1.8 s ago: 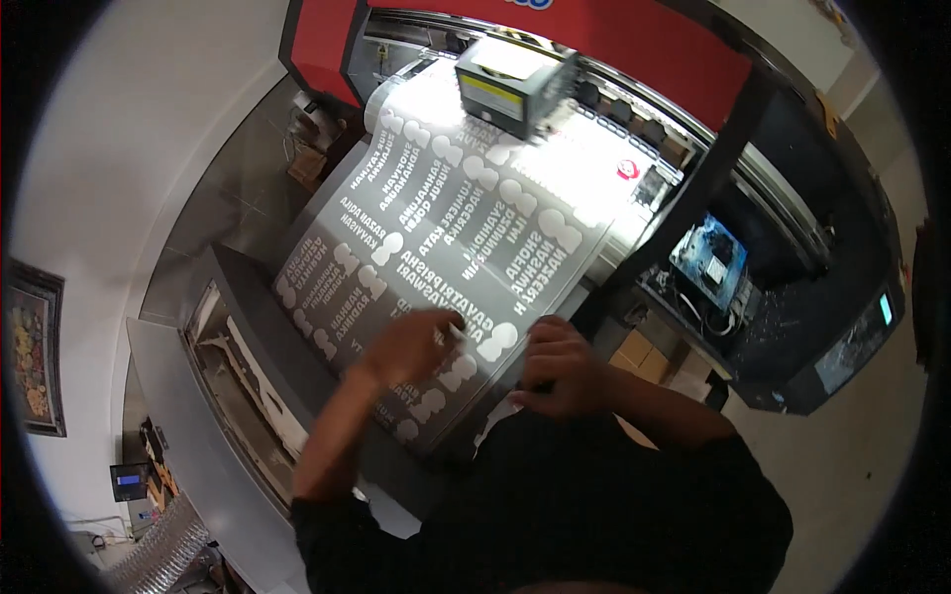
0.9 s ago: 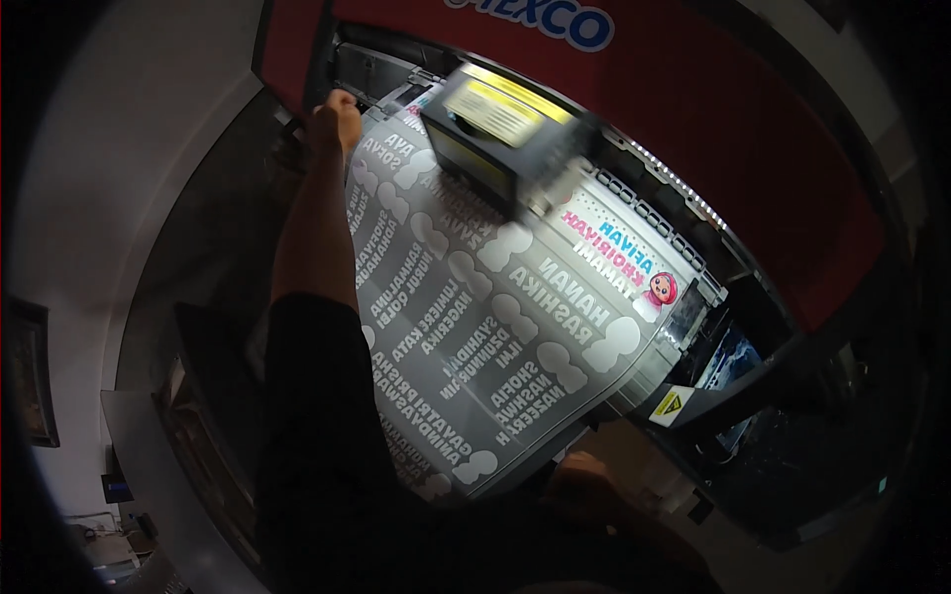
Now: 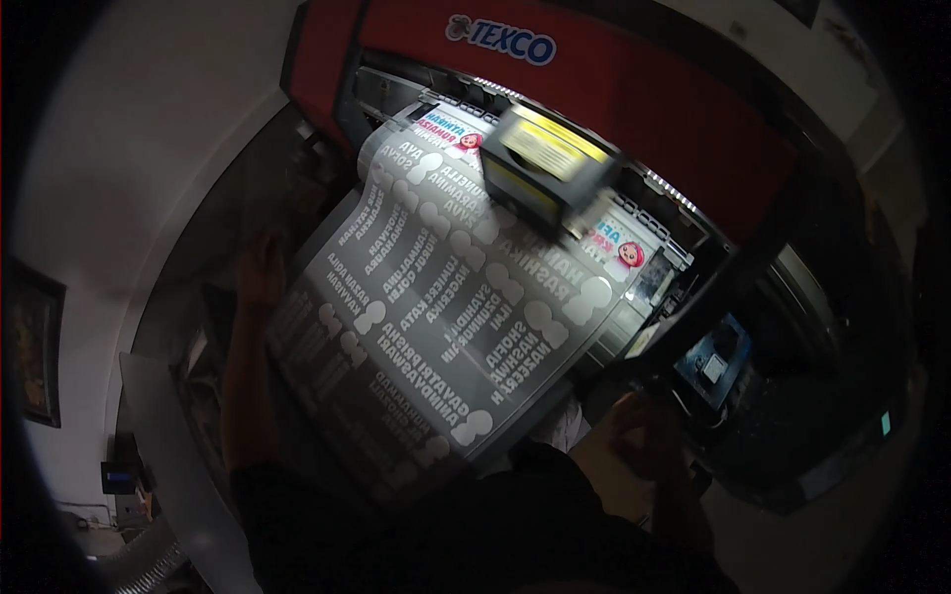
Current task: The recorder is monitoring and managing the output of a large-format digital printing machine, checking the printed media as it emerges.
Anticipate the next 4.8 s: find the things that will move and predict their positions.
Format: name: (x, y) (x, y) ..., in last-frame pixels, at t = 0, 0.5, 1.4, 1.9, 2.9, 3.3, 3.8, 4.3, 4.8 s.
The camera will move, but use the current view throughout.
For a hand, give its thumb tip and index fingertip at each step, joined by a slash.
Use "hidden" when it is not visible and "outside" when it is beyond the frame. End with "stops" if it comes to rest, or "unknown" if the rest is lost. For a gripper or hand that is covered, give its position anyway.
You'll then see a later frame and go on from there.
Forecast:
left hand: (273, 248)/(274, 235) (287, 383)/(287, 373) (288, 369)/(291, 363) stops
right hand: (612, 442)/(622, 432) (863, 473)/(869, 459) (868, 450)/(869, 441) stops

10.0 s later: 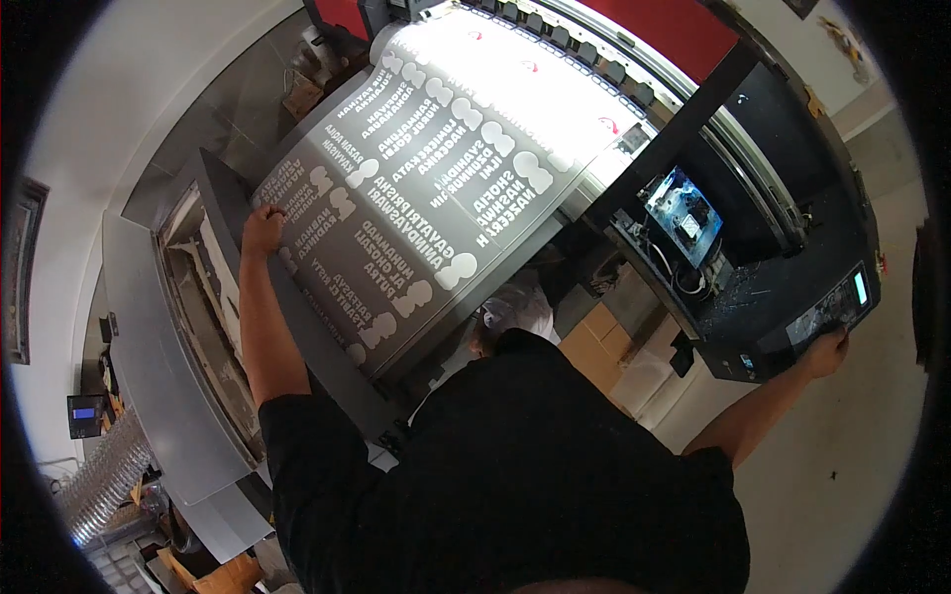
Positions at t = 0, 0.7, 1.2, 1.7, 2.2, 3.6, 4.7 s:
left hand: (278, 216)/(281, 214) (277, 216)/(280, 212) (278, 217)/(282, 214) (276, 206)/(281, 204) (377, 30)/(373, 32) (249, 206)/(251, 205) (255, 197)/(257, 203)

